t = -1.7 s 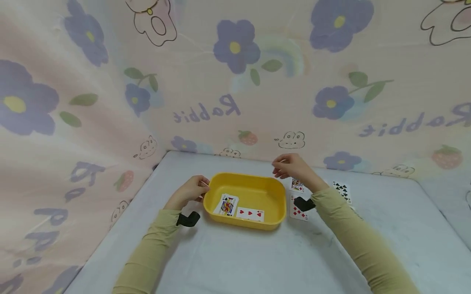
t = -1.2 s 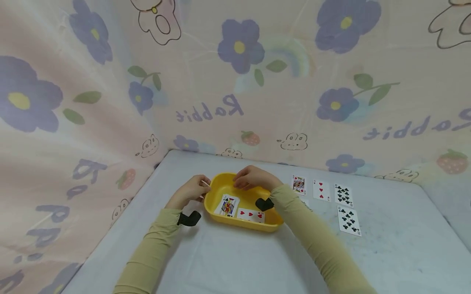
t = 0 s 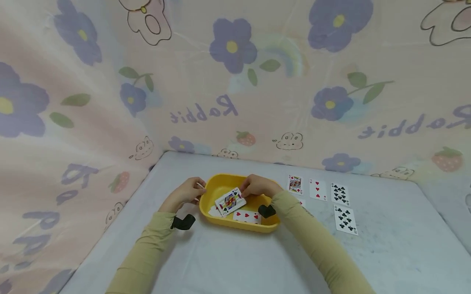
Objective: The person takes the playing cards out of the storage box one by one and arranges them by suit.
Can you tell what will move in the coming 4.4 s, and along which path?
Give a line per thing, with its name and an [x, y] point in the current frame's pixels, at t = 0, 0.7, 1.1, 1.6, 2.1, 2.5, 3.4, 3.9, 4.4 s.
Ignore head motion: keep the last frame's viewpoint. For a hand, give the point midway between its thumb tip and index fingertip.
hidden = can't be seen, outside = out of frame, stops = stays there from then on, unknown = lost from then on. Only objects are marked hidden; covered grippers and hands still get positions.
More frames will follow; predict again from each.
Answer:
spades face card: [230, 202] [238, 207] [243, 199] [268, 183] [334, 182] [361, 193] [365, 199] stops
right hand: [243, 196] [247, 198] [254, 193] [284, 185] [347, 194] [374, 206] [379, 211] [378, 211] [382, 200]

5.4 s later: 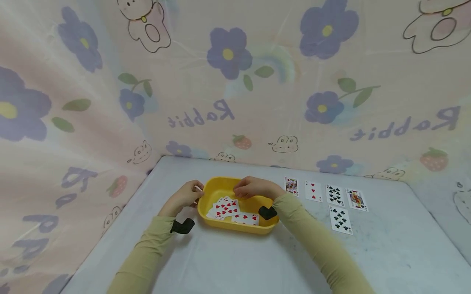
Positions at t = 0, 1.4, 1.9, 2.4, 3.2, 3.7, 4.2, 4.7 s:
nine of hearts card: [227, 208] [229, 200] [272, 185] [312, 199] [317, 216] stops
right hand: [237, 192] [241, 200] [283, 191] [322, 207] [330, 225] [331, 226] [329, 213] [268, 186]

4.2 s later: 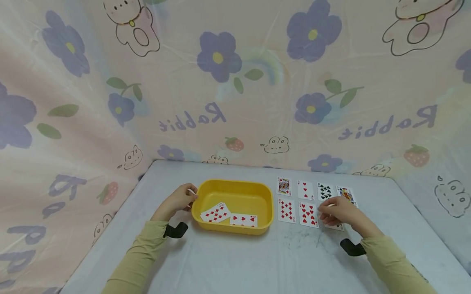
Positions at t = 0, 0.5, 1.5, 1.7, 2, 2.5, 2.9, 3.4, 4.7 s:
six of hearts card: [244, 220] [244, 220] [244, 220] [243, 222] [244, 219] [243, 220] [243, 220] [241, 217] [264, 192]
right hand: [321, 211] [261, 186] [241, 209] [241, 211] [242, 213] [239, 215] [238, 217] [236, 214] [271, 180]

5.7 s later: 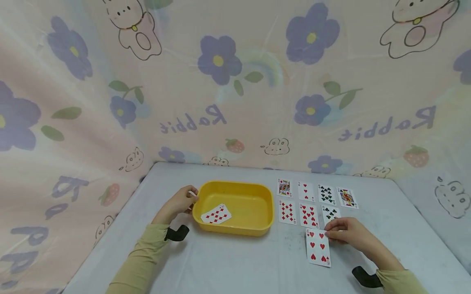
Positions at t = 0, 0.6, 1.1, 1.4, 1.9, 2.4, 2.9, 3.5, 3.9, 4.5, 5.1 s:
six of hearts card: [318, 247] [316, 246] [309, 239] stops
diamonds number card: [216, 215] [216, 215] [216, 215] [216, 215] [216, 215] [216, 215] [216, 215] [223, 206] [232, 201] [270, 195] [298, 215]
right hand: [329, 234] [325, 236] [307, 213] [267, 196] [230, 197] [220, 208] [223, 211] [232, 203] [240, 196] [282, 198] [309, 223]

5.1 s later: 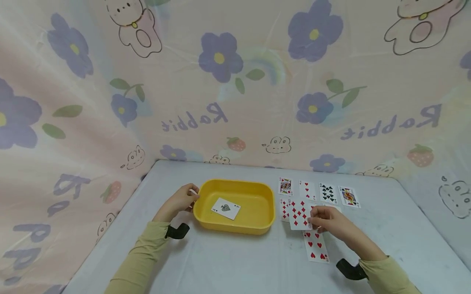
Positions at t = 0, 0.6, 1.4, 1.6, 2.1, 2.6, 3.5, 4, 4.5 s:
diamonds number card: [300, 215] [293, 241] stops
ace of spades card: [225, 208] [225, 208] [225, 208] [225, 208] [225, 208] [225, 209] [227, 208] [235, 215] [249, 193]
right hand: [310, 222] [304, 249] [304, 249] [302, 238] [254, 197] [229, 203] [226, 206] [231, 205] [252, 181]

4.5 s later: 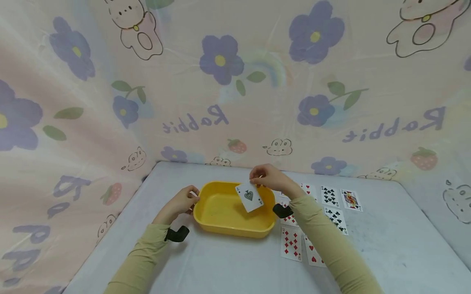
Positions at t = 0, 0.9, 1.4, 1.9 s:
ace of spades card: [249, 195] [348, 212] [362, 224] hidden
right hand: [253, 183] [356, 199] [370, 214] unknown

